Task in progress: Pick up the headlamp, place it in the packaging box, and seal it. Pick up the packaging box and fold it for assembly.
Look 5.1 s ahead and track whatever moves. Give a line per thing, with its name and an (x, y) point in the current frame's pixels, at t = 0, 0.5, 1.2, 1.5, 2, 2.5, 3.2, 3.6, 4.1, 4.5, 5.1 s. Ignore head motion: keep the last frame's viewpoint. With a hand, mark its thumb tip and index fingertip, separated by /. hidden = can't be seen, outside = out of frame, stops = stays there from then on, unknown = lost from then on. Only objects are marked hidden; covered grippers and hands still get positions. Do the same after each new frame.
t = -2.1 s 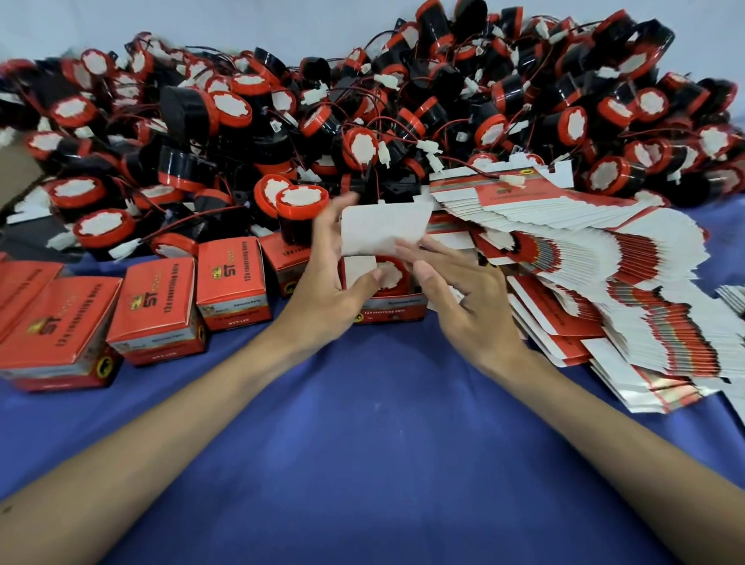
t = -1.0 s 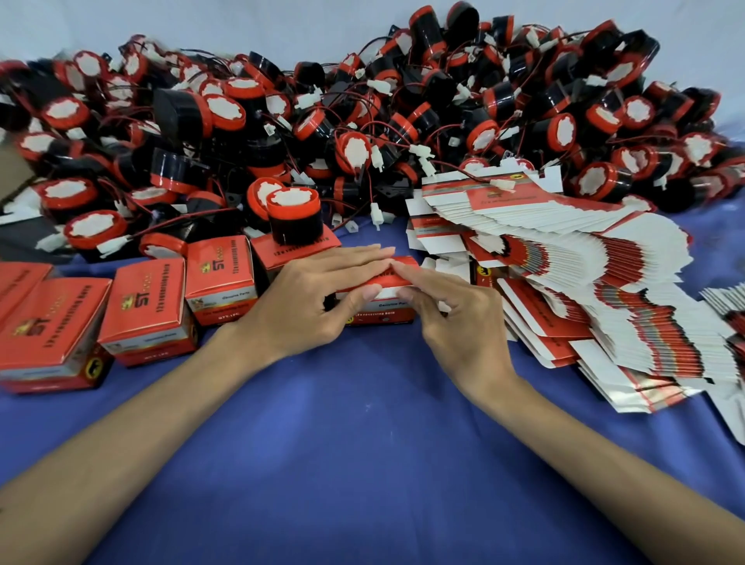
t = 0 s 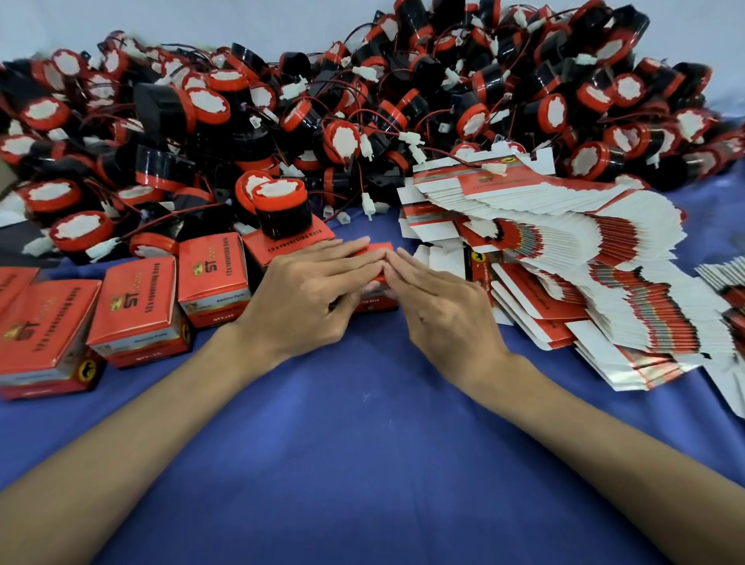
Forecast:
red packaging box: (368, 278) (373, 274) (282, 283) stops
red packaging box: hidden hidden (367, 179) (315, 240) (403, 252) (396, 252) (397, 266) (454, 224) (388, 268) (406, 262) (416, 266)
left hand: (365, 276)/(379, 256) (366, 282)/(373, 247) (425, 267)/(424, 261) (406, 271)/(403, 264) (373, 249)/(395, 278) (384, 282)/(354, 327) (352, 276)/(400, 214) (436, 297)/(387, 183) (398, 255)/(348, 213) (394, 250)/(358, 204) (404, 229)/(409, 176)
right hand: (402, 288)/(388, 270) (414, 237)/(411, 224) (439, 212)/(419, 212) (412, 269)/(400, 268) (476, 236)/(464, 212) (357, 308)/(429, 202) (393, 342)/(396, 224) (391, 270)/(514, 167) (413, 293)/(416, 201) (445, 251)/(467, 213) (491, 211)/(457, 174)

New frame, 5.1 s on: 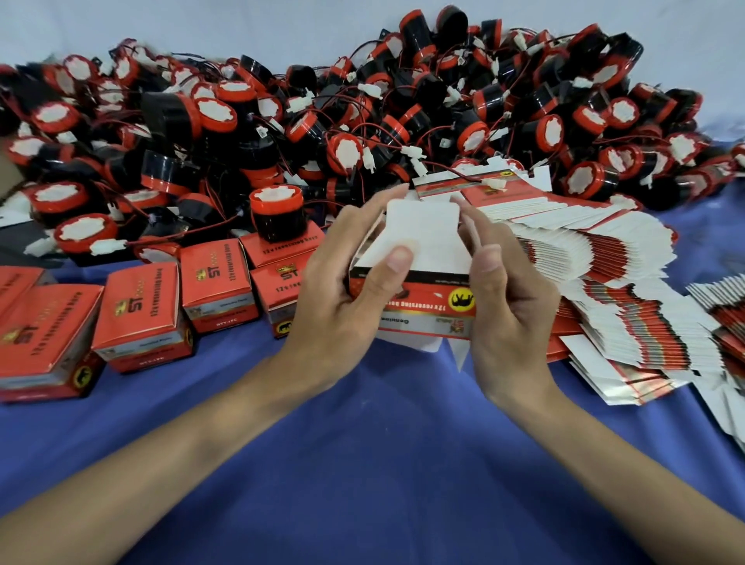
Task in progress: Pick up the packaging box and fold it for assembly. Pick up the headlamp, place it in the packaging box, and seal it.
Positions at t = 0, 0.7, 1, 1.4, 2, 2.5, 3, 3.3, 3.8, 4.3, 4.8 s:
red packaging box: (416, 277) (423, 288) (427, 304) (413, 297) (398, 304) (407, 302) (399, 306) (403, 301) (396, 257) (410, 275) (415, 277)
left hand: (405, 242)/(412, 191) (401, 249)/(435, 265) (401, 270)/(456, 274) (377, 289)/(410, 233) (371, 265)/(399, 274) (391, 270)/(405, 262) (383, 302)/(387, 249) (400, 293)/(403, 254) (423, 273)/(387, 197) (429, 299)/(387, 227) (432, 308)/(360, 195)
right hand: (489, 227)/(457, 191) (477, 245)/(427, 236) (467, 279)/(430, 217) (432, 303)/(443, 223) (389, 291)/(379, 303) (415, 283)/(422, 245) (408, 318)/(403, 270) (407, 308)/(408, 267) (433, 266)/(444, 222) (408, 269)/(427, 228) (415, 306)/(353, 223)

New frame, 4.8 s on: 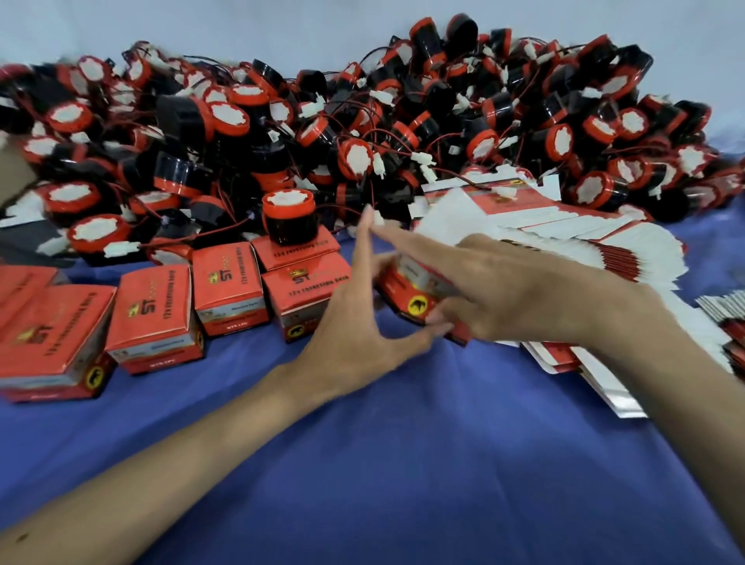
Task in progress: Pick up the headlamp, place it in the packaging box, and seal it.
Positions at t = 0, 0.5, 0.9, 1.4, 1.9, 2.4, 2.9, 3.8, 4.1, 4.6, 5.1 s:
red packaging box: (428, 285) (395, 303) (392, 282) (388, 286) (390, 303) stops
red and black headlamp: (290, 215) (285, 213) (424, 126) (493, 131) (385, 248) (388, 262) (393, 269) (385, 288) (394, 295) stops
left hand: (445, 317)/(375, 202) (411, 338)/(382, 270) (401, 317)/(369, 248) (405, 298)/(363, 218) (411, 304)/(368, 230) (411, 303)/(367, 230) (411, 305)/(370, 230) (413, 312)/(368, 232) (411, 288)/(370, 244) (381, 284)/(370, 272) (378, 282)/(369, 261)
right hand: (426, 314)/(368, 230) (270, 241)/(271, 188) (376, 141)/(444, 87) (439, 198)/(476, 80) (407, 276)/(342, 227) (403, 288)/(349, 241) (405, 291)/(362, 232) (441, 249)/(400, 260) (415, 258)/(403, 258) (418, 259)/(420, 262) (437, 294)/(423, 294)

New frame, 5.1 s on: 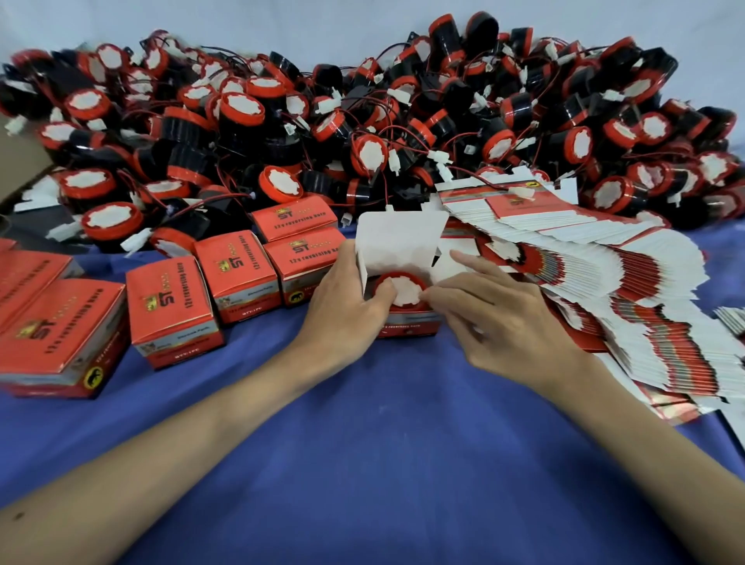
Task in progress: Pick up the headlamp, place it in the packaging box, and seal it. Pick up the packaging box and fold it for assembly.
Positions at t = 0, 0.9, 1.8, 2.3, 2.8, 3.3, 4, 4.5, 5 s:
red packaging box: (402, 297) (393, 281) (392, 290) (394, 297) (387, 296) (390, 293) (283, 282) stops
red packaging box: hidden hidden hidden hidden hidden hidden (454, 240) (457, 231) (408, 241)
red and black headlamp: (400, 291) (391, 274) hidden hidden hidden hidden hidden hidden hidden
left hand: (390, 279)/(381, 258) (395, 243)/(380, 220) (401, 257)/(399, 250) (384, 282)/(396, 255) (384, 297)/(399, 260) (401, 311)/(405, 273) (384, 279)/(389, 257) (416, 289)/(404, 223) (398, 252)/(397, 224)
right hand: (449, 293)/(435, 293) (419, 285)/(418, 280) (403, 279)/(404, 243) (410, 287)/(408, 260) (395, 303)/(398, 271) (453, 210)/(469, 201) (468, 263)/(456, 259) (499, 244)/(483, 225) (402, 274)/(406, 302)

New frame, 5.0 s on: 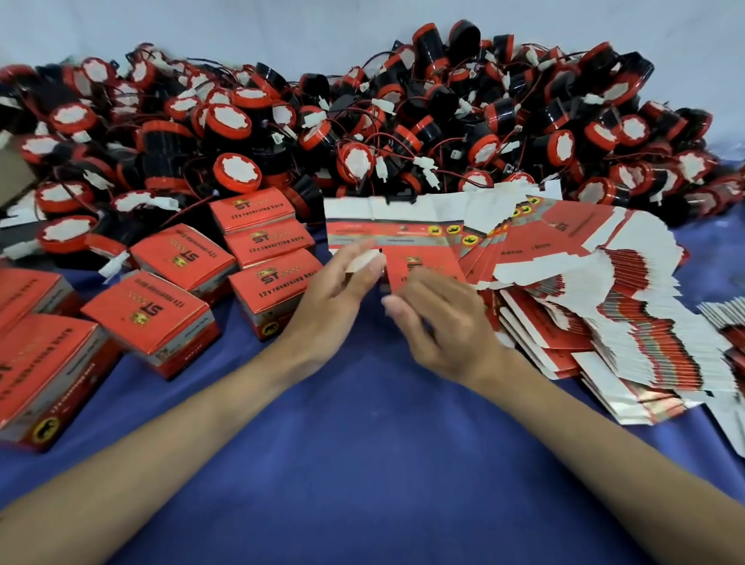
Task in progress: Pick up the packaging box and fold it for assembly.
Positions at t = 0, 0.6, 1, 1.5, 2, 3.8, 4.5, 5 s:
red packaging box: (396, 247) (378, 237) (389, 263) (395, 288) (382, 229) (375, 260) (351, 243) (387, 263)
left hand: (386, 257)/(386, 230) (360, 266)/(356, 223) (364, 267)/(370, 249) (378, 257)/(325, 203) (423, 277)/(375, 190) (350, 249)/(343, 202) (387, 274)/(317, 223) (367, 258)/(336, 208)
right hand: (390, 279)/(396, 307) (414, 293)/(414, 269) (480, 223)/(514, 215) (422, 222)/(428, 224) (400, 243)/(403, 239) (399, 255)/(408, 192) (388, 282)/(401, 250) (423, 261)/(422, 193)

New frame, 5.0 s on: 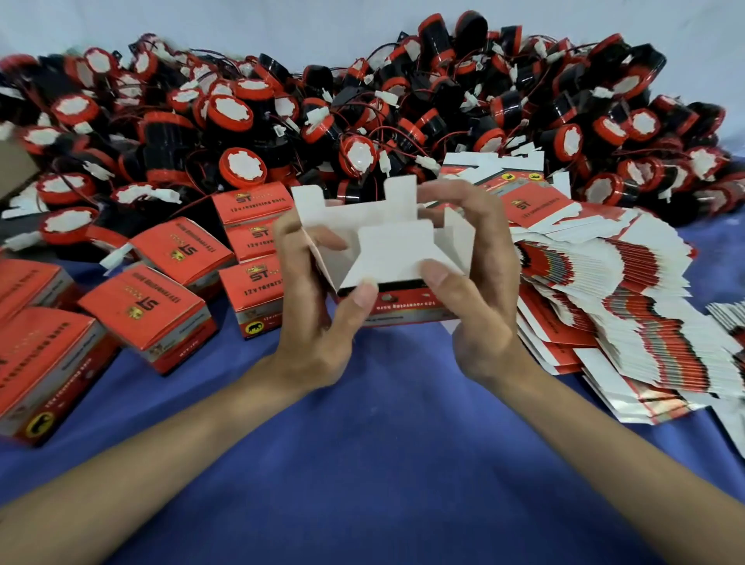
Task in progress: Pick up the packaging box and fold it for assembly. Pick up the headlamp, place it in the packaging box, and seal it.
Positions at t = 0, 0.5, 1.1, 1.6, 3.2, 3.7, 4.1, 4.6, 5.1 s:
red packaging box: (388, 259) (395, 269) (397, 275) (394, 269) (407, 262) (387, 230) (366, 275) (371, 276) (365, 270)
left hand: (367, 253)/(336, 202) (370, 233)/(348, 240) (354, 223)/(354, 223) (360, 234)/(378, 232) (431, 294)/(402, 219) (388, 242)/(324, 181) (349, 274)/(340, 242) (360, 274)/(319, 218) (356, 273)/(320, 221)
right hand: (423, 257)/(424, 188) (413, 232)/(440, 235) (453, 212)/(444, 225) (422, 223)/(409, 207) (477, 202)/(459, 191) (393, 266)/(406, 221) (374, 195)/(383, 148) (371, 201)/(378, 181) (333, 174)/(355, 123)

